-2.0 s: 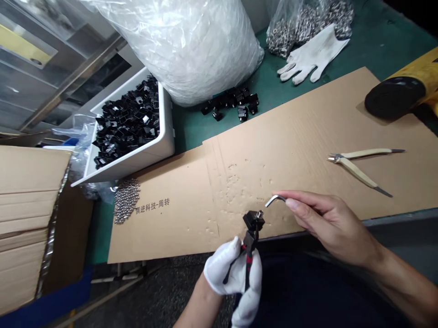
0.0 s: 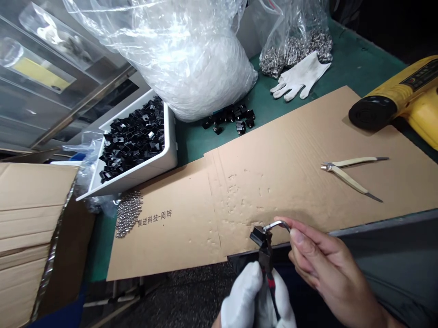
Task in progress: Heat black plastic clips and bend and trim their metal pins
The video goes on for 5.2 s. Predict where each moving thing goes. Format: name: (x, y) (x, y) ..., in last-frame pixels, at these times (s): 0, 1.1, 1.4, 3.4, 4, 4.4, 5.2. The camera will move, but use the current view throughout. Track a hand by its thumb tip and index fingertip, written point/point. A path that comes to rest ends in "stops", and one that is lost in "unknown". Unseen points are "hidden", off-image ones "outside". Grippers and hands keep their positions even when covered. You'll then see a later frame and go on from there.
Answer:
red and black handled pliers: (268, 275) (278, 251) (280, 255) hidden (239, 214) (250, 205) (259, 202)
L-shaped metal hex key: (289, 228) (274, 213) (272, 213) (271, 198) (278, 202) (293, 190) (292, 192)
black plastic clip: (260, 236) (271, 229) (275, 232) hidden hidden hidden hidden
small metal pin: (266, 229) (273, 223) (275, 225) hidden (268, 197) stops
left hand: (254, 271)/(274, 309) (268, 243)/(289, 272) (269, 245)/(294, 280) (116, 168)/(101, 163) (243, 221)/(234, 215) (254, 215)/(239, 209) (265, 211)/(254, 217)
right hand: (295, 232)/(274, 223) (290, 216)/(271, 207) (291, 213)/(268, 209) (274, 200)/(265, 197) (279, 211)/(274, 203) (293, 199)/(291, 192) (298, 201)/(294, 192)

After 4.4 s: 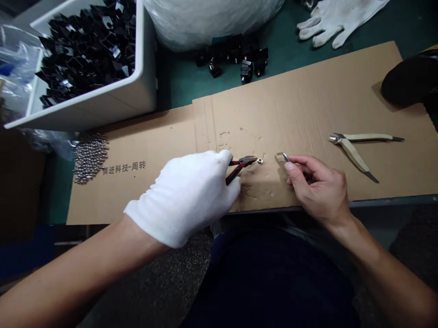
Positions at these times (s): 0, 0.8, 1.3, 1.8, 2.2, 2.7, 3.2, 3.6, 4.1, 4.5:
red and black handled pliers: (237, 167) (250, 163) (254, 161) (256, 162) (244, 172) (235, 167) (241, 174) (251, 217) (246, 214) (244, 214)
cream handled cutters: (357, 147) (357, 147) (357, 147) (357, 147) (357, 147) (350, 143) (350, 148) (285, 195) (276, 196) (276, 196)
small metal pin: (260, 161) (260, 161) (260, 161) (259, 160) (254, 163) (243, 151) (253, 157) (253, 194) (256, 190) (255, 190)
left hand: (241, 178)/(224, 170) (257, 172)/(241, 180) (265, 169)/(246, 180) (263, 168)/(239, 183) (248, 182)/(240, 184) (241, 173)/(238, 179) (242, 178)/(245, 201) (248, 212)/(265, 229) (242, 208)/(257, 221) (241, 208)/(252, 218)
right hand: (287, 167)/(286, 160) (293, 170)/(291, 160) (295, 169)/(293, 160) (295, 169)/(294, 159) (295, 170)/(291, 159) (342, 138)/(342, 121) (342, 155)/(352, 135) (284, 204)/(273, 193) (261, 199)/(260, 191) (259, 205)/(258, 192)

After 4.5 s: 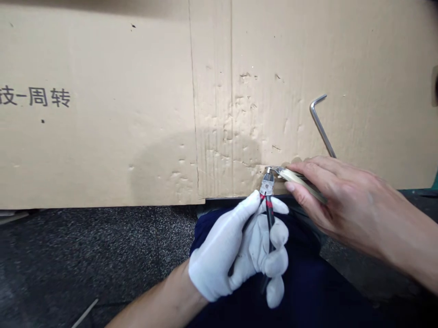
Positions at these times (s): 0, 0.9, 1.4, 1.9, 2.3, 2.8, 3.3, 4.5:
cream handled cutters: (294, 179) (290, 177) (287, 176) (288, 179) (287, 177) (286, 176) (284, 175) (283, 176)
left hand: (258, 192)/(286, 208) (257, 191)/(284, 209) (259, 192)/(279, 209) (256, 192)/(282, 211) (263, 193)/(289, 208) (265, 198)/(286, 206) (270, 199)/(289, 208) (263, 199)/(289, 209)
right hand: (292, 192)/(283, 173) (295, 189)/(292, 190) (293, 187)/(294, 190) (292, 184)/(287, 188) (287, 179)/(291, 196) (287, 177)/(296, 200) (282, 175)/(296, 201) (281, 171)/(297, 198)

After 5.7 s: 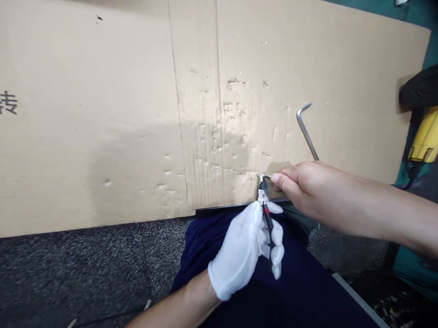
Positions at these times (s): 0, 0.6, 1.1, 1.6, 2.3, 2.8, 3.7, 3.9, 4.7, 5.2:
red and black handled pliers: (264, 207) (267, 205) (266, 205) (262, 207) (261, 207) (261, 208) (258, 209) (258, 208) (253, 208) (248, 211)
left hand: (260, 203)/(279, 211) (270, 202)/(280, 211) (260, 200)/(283, 206) (253, 200)/(282, 212) (251, 200)/(279, 215) (252, 201)/(279, 214) (249, 201)/(274, 216) (249, 203)/(270, 216) (247, 201)/(264, 215) (247, 205)/(258, 223)
right hand: (278, 179)/(293, 198) (275, 180)/(289, 200) (278, 178)/(289, 201) (274, 177)/(289, 199) (273, 175)/(284, 199) (270, 177)/(285, 196) (271, 177)/(287, 197) (271, 177)/(286, 198) (271, 182)/(282, 200) (271, 185)/(279, 200)

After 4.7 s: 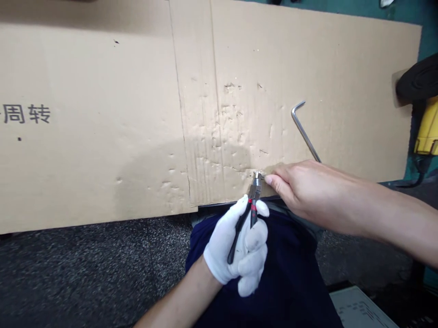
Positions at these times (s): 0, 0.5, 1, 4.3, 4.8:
red and black handled pliers: (253, 204) (249, 208) (257, 212) hidden (194, 7)
cream handled cutters: (266, 178) (265, 182) (277, 177) hidden (347, 124)
small metal pin: (257, 174) (258, 180) (263, 184) hidden hidden
left hand: (247, 199)/(262, 210) (248, 203)/(257, 218) (250, 204)/(271, 225) unknown
right hand: (269, 179)/(282, 196) (269, 181)/(279, 197) (280, 182)/(286, 192) unknown

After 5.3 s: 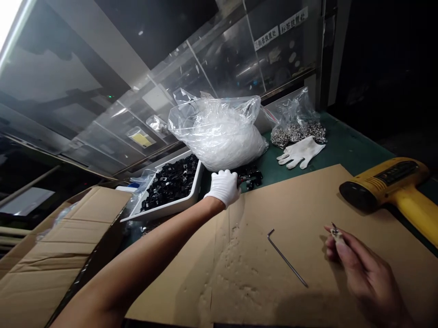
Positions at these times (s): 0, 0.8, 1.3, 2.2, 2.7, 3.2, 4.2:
red and black handled pliers: hidden hidden hidden (263, 273) (259, 277) (267, 274) (245, 248)
L-shaped metal hex key: (286, 260) (286, 260) (286, 260) (286, 260) (286, 260) (286, 260) (299, 219)
cream handled cutters: (338, 237) (338, 233) (334, 243) (322, 267) (308, 270) (306, 266) (353, 227)
black plastic clip: hidden hidden hidden (287, 256) (276, 256) (279, 251) (247, 226)
left hand: (240, 186)/(233, 181) (230, 171)/(232, 170) (228, 182)/(229, 180) (264, 305)/(274, 292) (263, 302)/(270, 302) (267, 288)/(270, 293) (246, 250)/(254, 258)

